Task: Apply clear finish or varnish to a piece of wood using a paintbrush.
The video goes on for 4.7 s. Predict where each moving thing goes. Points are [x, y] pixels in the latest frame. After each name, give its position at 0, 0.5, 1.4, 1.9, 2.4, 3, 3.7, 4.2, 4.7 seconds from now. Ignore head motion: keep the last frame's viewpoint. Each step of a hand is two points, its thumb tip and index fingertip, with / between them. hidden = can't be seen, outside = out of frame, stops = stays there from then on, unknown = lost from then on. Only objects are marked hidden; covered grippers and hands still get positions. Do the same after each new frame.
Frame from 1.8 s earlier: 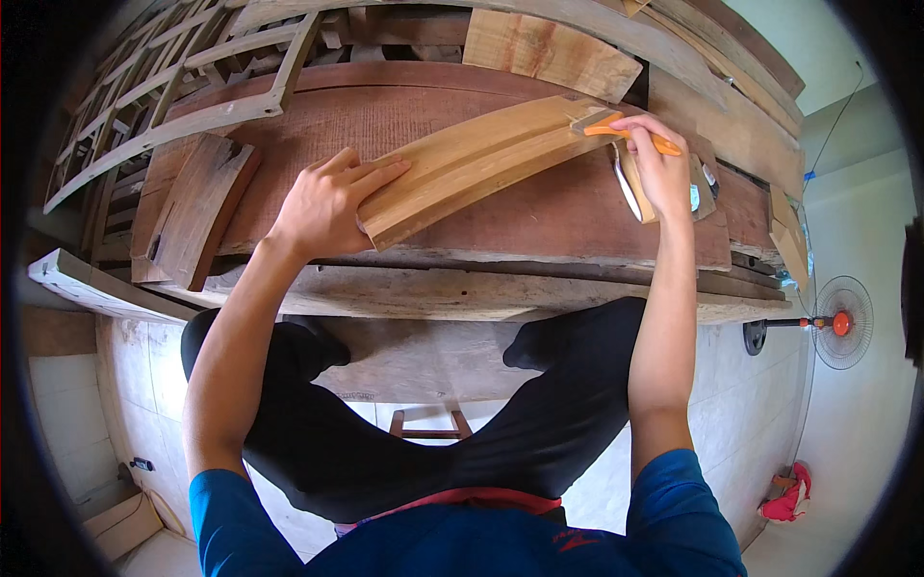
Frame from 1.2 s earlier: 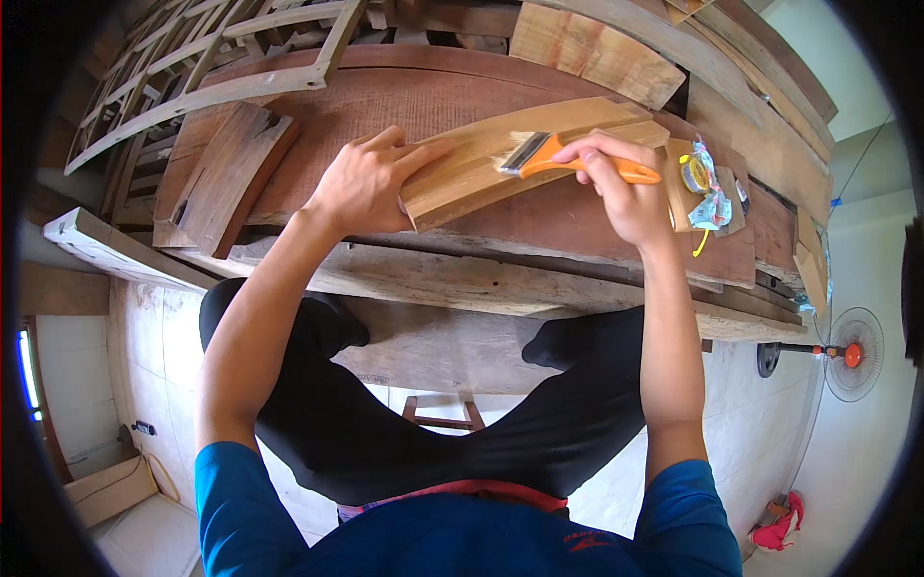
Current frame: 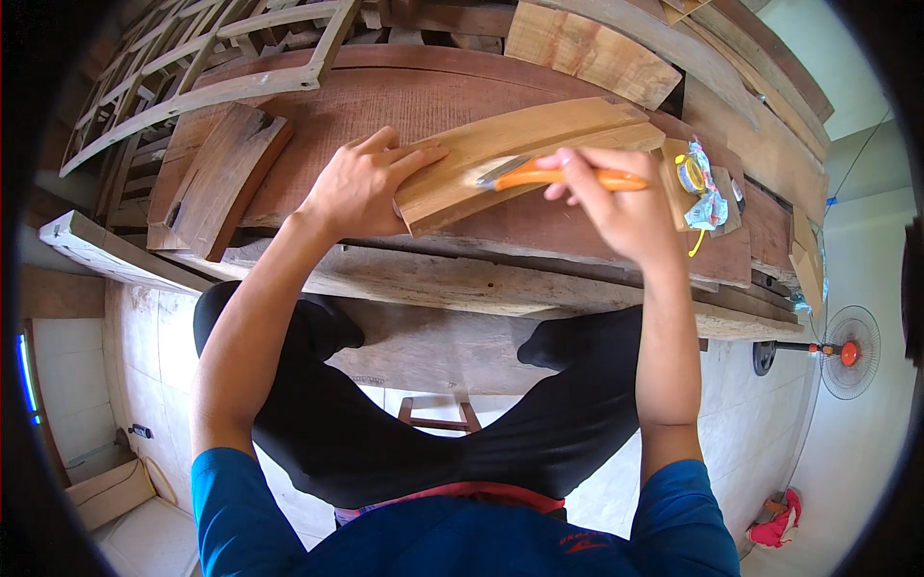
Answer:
orange-handled paintbrush: [537, 176] [654, 138] [665, 154] [682, 143] [488, 167] [486, 133] [450, 188] [516, 150] [584, 96]
long light-brown grooved wood piece: [523, 154] [520, 156] [524, 155] [522, 150] [519, 135] [516, 116] [510, 115] [518, 111] [507, 116]
left hand: [411, 205]/[443, 148] [409, 206]/[443, 147] [409, 202]/[439, 144] [407, 199]/[435, 141] [406, 192]/[420, 134] [403, 171]/[399, 124] [407, 164]/[404, 116] [413, 156]/[395, 120] [406, 162]/[398, 127]
right hand: [559, 158]/[543, 167] [672, 130]/[663, 138] [693, 145]/[677, 148] [704, 137]/[695, 141] [514, 193]/[509, 174] [502, 183]/[488, 145] [491, 194]/[469, 167] [564, 148]/[543, 136] [598, 123]/[586, 104]

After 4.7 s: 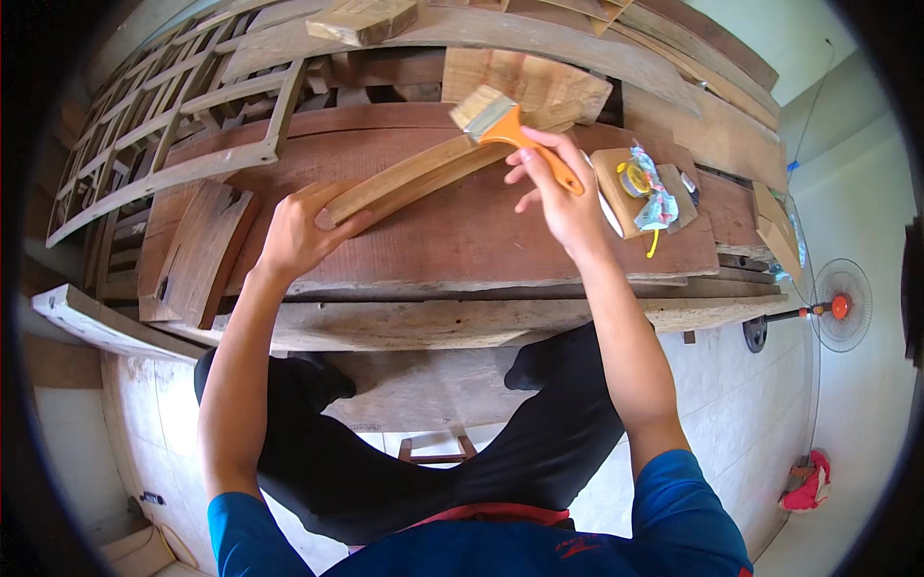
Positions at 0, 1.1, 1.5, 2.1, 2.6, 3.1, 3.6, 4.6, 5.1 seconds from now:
orange-handled paintbrush: [511, 133] [569, 137] [550, 141] [448, 187] [437, 211] [576, 127] [398, 213] [428, 192] [484, 150]
left hand: [363, 220]/[353, 189] [362, 213]/[344, 188] [365, 211]/[346, 188] [365, 212]/[353, 184] [365, 212]/[352, 183] [348, 201]/[336, 172] [346, 198]/[336, 170] [334, 192]/[335, 162] [319, 172]/[323, 151]
right hand: [527, 155]/[516, 139] [610, 137]/[594, 132] [583, 142]/[568, 134] [481, 191]/[466, 181] [469, 214]/[454, 201] [580, 142]/[581, 131] [428, 238]/[420, 214] [445, 221]/[436, 194] [487, 173]/[488, 153]

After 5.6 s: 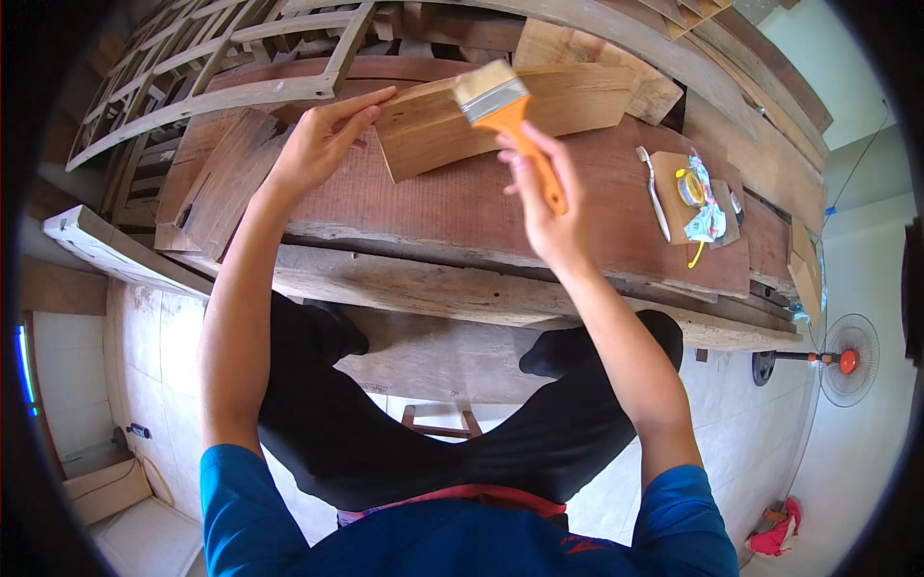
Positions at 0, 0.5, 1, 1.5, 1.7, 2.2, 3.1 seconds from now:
orange-handled paintbrush: [510, 124] [460, 142] [458, 168] [477, 134] [436, 178] [495, 142] [534, 143]
long light-brown grooved wood piece: [505, 114] [504, 113] [504, 113] [504, 112] [503, 109] [523, 113] [523, 130]
left hand: [374, 116]/[387, 94] [374, 115]/[388, 94] [376, 124]/[386, 94] [376, 121]/[386, 84] [372, 120]/[383, 84] [384, 134]/[389, 101] [434, 311]/[425, 272]
right hand: [506, 167]/[506, 130] [465, 190]/[464, 148] [479, 198]/[470, 163] [485, 179]/[482, 143] [462, 203]/[445, 176] [510, 169]/[505, 135] [548, 167]/[541, 143]

